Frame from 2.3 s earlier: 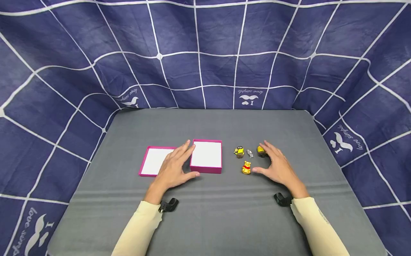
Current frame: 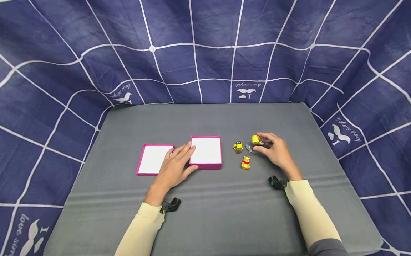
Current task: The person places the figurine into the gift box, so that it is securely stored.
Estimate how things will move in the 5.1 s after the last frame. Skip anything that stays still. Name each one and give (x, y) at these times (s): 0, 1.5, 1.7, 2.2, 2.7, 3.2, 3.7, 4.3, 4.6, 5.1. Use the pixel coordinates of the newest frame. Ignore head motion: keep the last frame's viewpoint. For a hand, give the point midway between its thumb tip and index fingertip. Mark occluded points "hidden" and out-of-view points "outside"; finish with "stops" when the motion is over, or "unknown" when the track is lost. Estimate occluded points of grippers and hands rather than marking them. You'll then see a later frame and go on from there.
yellow and brown minion figurine: (256, 141) (211, 137) (207, 138) (199, 141) (197, 142) (197, 144) (195, 146) (197, 148) stops
right hand: (255, 142) (207, 138) (203, 140) (195, 143) (194, 143) (194, 146) (192, 150) (192, 152) (192, 152) (192, 149)

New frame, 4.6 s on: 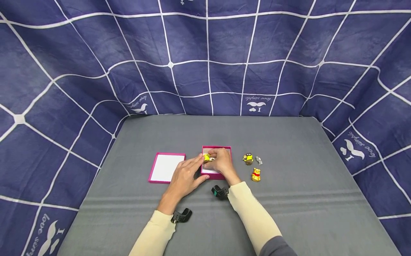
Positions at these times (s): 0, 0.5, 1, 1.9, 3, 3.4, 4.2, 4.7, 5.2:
right hand: (203, 161) (204, 157) (213, 143) (250, 139) (265, 155) (259, 160) stops

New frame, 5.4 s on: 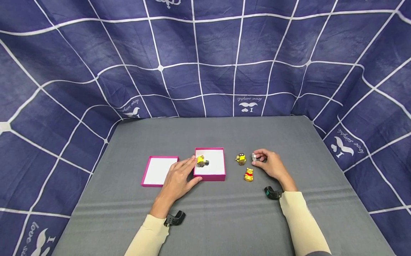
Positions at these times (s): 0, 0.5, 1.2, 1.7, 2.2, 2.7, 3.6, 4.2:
small grey and white figurine: (254, 157) (252, 153) (237, 147) (228, 147) (216, 150) (211, 153) (211, 157) (209, 159)
right hand: (252, 160) (249, 155) (235, 149) (224, 149) (213, 152) (208, 155) (208, 158) (207, 160)

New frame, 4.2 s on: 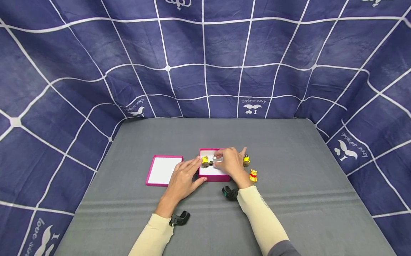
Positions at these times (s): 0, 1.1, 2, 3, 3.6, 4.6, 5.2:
right hand: (212, 161) (211, 161) (213, 157) (235, 154) (252, 163) (253, 178) (254, 178)

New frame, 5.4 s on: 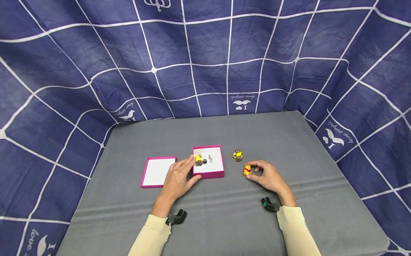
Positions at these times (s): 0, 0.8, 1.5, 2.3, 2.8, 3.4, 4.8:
Winnie the Pooh figurine: (247, 170) (246, 170) (247, 171) (246, 166) (241, 159) (235, 155) (215, 155)
right hand: (245, 172) (246, 174) (246, 173) (246, 168) (241, 161) (234, 156) (214, 156)

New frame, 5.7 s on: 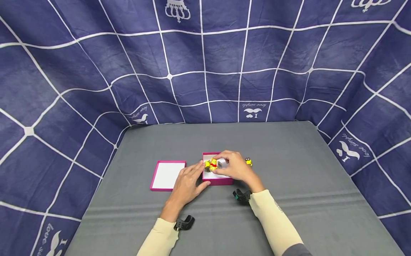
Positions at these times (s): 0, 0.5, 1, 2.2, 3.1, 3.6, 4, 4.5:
Winnie the Pooh figurine: (213, 165) (208, 168) (208, 171) (212, 173) stops
right hand: (211, 167) (205, 170) (205, 174) (209, 176) (209, 175) (208, 174) (209, 169) (211, 165)

